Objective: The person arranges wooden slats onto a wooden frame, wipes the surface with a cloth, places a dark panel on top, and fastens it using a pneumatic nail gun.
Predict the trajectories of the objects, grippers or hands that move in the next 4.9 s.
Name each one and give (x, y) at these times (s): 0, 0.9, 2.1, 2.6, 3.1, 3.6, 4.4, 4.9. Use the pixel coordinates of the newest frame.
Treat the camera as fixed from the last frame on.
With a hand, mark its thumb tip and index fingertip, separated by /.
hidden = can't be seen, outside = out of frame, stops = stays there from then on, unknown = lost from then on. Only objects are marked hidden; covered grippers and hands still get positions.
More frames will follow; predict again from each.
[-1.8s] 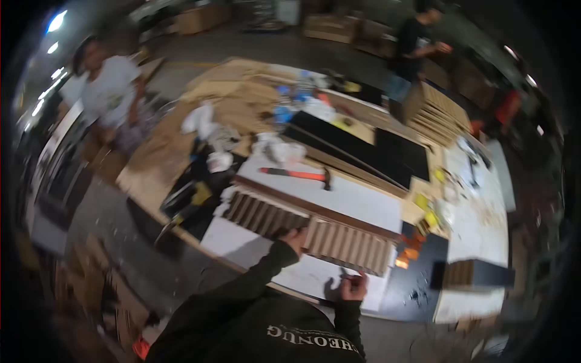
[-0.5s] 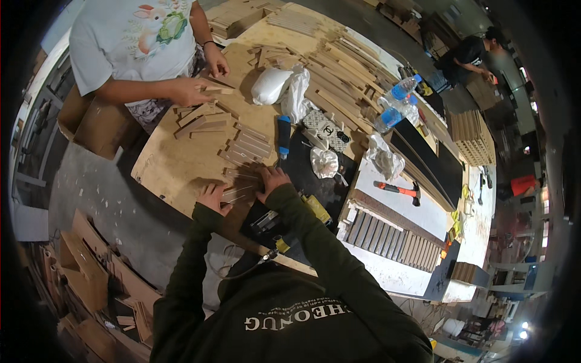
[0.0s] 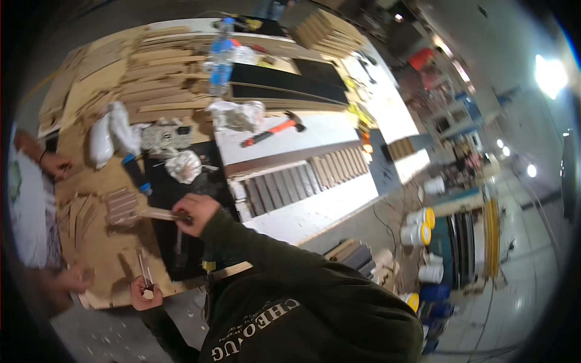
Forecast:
short wooden slat: (145, 271) (269, 192) (285, 201) (283, 203) (283, 199) (277, 195) (295, 192) (297, 190)
short wooden slat: (162, 214) (312, 187) (296, 193) (312, 195) (310, 190) (310, 181) stops
left hand: (156, 287)/(145, 278) (262, 206)/(259, 195) (276, 206)/(279, 190) (269, 204)/(275, 192) (272, 207)/(271, 198) (267, 205)/(266, 197) (285, 184)/(292, 184) (285, 180)/(295, 176)
right hand: (183, 223)/(182, 211) (309, 202)/(311, 200) (302, 201)/(301, 185) (312, 214)/(316, 207) (308, 210)/(312, 201) (308, 202)/(316, 185) (300, 214)/(307, 199) (300, 213)/(306, 202)

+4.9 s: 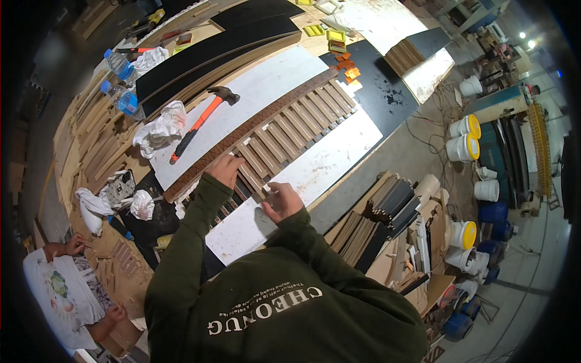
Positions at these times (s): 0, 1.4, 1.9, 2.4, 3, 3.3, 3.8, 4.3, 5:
short wooden slat: (251, 179) (241, 170) stops
short wooden slat: hidden (140, 260) (161, 283) (205, 208) (233, 181) stops
short wooden slat: hidden (125, 262) (138, 256) (236, 186) (297, 172) (299, 176) (286, 200) (227, 201) (225, 191)
left hand: (235, 172)/(244, 162) (141, 267)/(124, 264) (166, 295)/(161, 292) (214, 232)/(203, 222) (250, 194)/(231, 186) (248, 193)/(227, 186) (267, 211)/(260, 191) (240, 215)/(223, 210) (245, 208)/(228, 197)
right hand: (267, 202)/(271, 186) (149, 258)/(138, 245) (155, 259)/(147, 249) (251, 201)/(252, 184) (305, 191)/(308, 175) (309, 194)/(311, 176) (305, 196)/(298, 178) (271, 200)/(264, 181) (283, 201)/(279, 182)

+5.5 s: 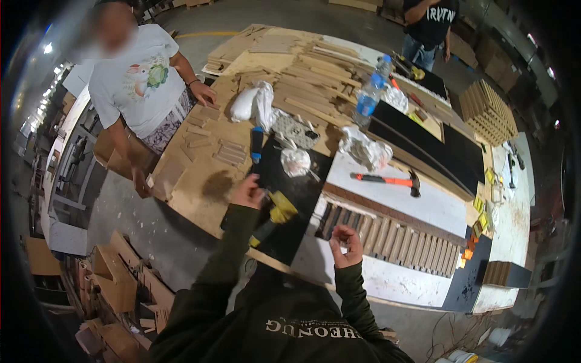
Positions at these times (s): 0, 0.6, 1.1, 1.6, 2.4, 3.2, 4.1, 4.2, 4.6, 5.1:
short wooden slat: hidden (220, 180) (199, 209) (344, 231) (327, 218) hidden (357, 232) stops
short wooden slat: hidden (236, 159) (239, 170) (396, 281) (392, 265) (384, 271) (335, 231) (336, 232) (342, 227) (346, 225)
left hand: (261, 193)/(255, 179) (216, 195)/(213, 177) (209, 208)/(207, 202) (330, 246)/(331, 231) (316, 228)/(317, 216) (353, 261)/(359, 249) (325, 246)/(324, 232) (327, 247)/(327, 233) (334, 244)/(332, 232) (263, 186)/(263, 170)
right hand: (330, 241)/(337, 229) (248, 171)/(255, 156) (253, 182)/(257, 175) (384, 295)/(392, 292) (382, 280)/(388, 275) (382, 282)/(387, 276) (374, 285)/(384, 271) (373, 285)/(383, 271) (373, 283)/(383, 270) (357, 261)/(364, 247)

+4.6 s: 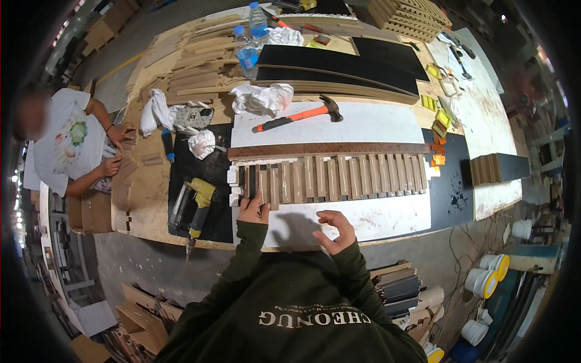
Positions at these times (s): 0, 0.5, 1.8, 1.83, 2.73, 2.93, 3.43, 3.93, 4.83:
short wooden slat: hidden hidden (174, 178) (174, 179) (164, 211) (188, 200) (253, 185) (253, 182) (254, 178)
short wooden slat: hidden hidden (164, 184) (164, 184) (215, 204) (260, 246) (344, 283) (310, 261) (261, 238)
left hand: (267, 206)/(259, 194) (179, 181)/(172, 167) (175, 188)/(162, 175) (174, 188)/(161, 175) (168, 219)/(168, 217) (191, 211)/(187, 217) (255, 201)/(248, 191) (255, 197)/(250, 189) (247, 228)/(246, 218)
right hand: (316, 234)/(320, 215) (287, 215)/(289, 198) (192, 168)/(187, 156) (191, 168)/(187, 156) (265, 192)/(274, 183) (300, 228)/(310, 223) (338, 275)/(344, 271) (314, 256)/(323, 251) (303, 240)/(308, 223)

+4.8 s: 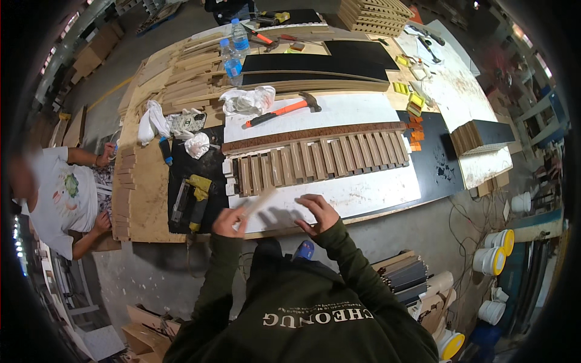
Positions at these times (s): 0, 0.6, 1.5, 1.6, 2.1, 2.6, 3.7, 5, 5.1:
short wooden slat: (288, 166) (288, 166) (288, 166) (288, 166) (297, 157) (287, 163) (292, 160) stops
short wooden slat: (257, 203) (233, 185) (232, 170) stops
left hand: (245, 219)/(243, 209) (236, 202)/(230, 196) (241, 187)/(233, 181) (242, 189)/(235, 183) (245, 187)/(235, 182) (246, 185)/(234, 181) (255, 187)/(231, 180) (255, 188)/(231, 179) unknown
right hand: (299, 220)/(300, 202) (327, 239)/(331, 226) (274, 199)/(274, 187) (277, 197)/(277, 188) (278, 185)/(282, 174) (281, 194)/(292, 175) (280, 191)/(279, 169) (280, 196)/(281, 177) (271, 186)/(271, 162)

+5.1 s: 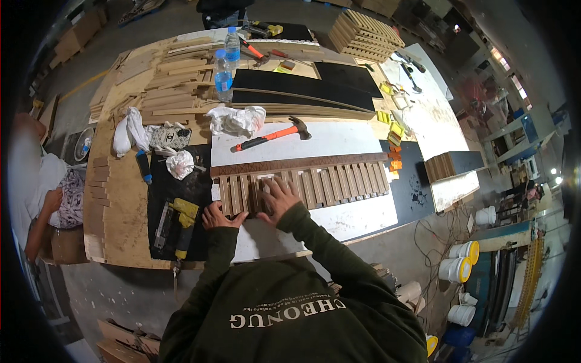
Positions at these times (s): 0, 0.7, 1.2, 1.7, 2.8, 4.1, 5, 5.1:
right hand: (261, 214)/(262, 190) (260, 232)/(262, 208) (291, 229)/(296, 212) (307, 225)/(311, 211) (314, 224)/(319, 209) (310, 223)/(307, 205) (286, 213)/(286, 193) (289, 218)/(288, 199)

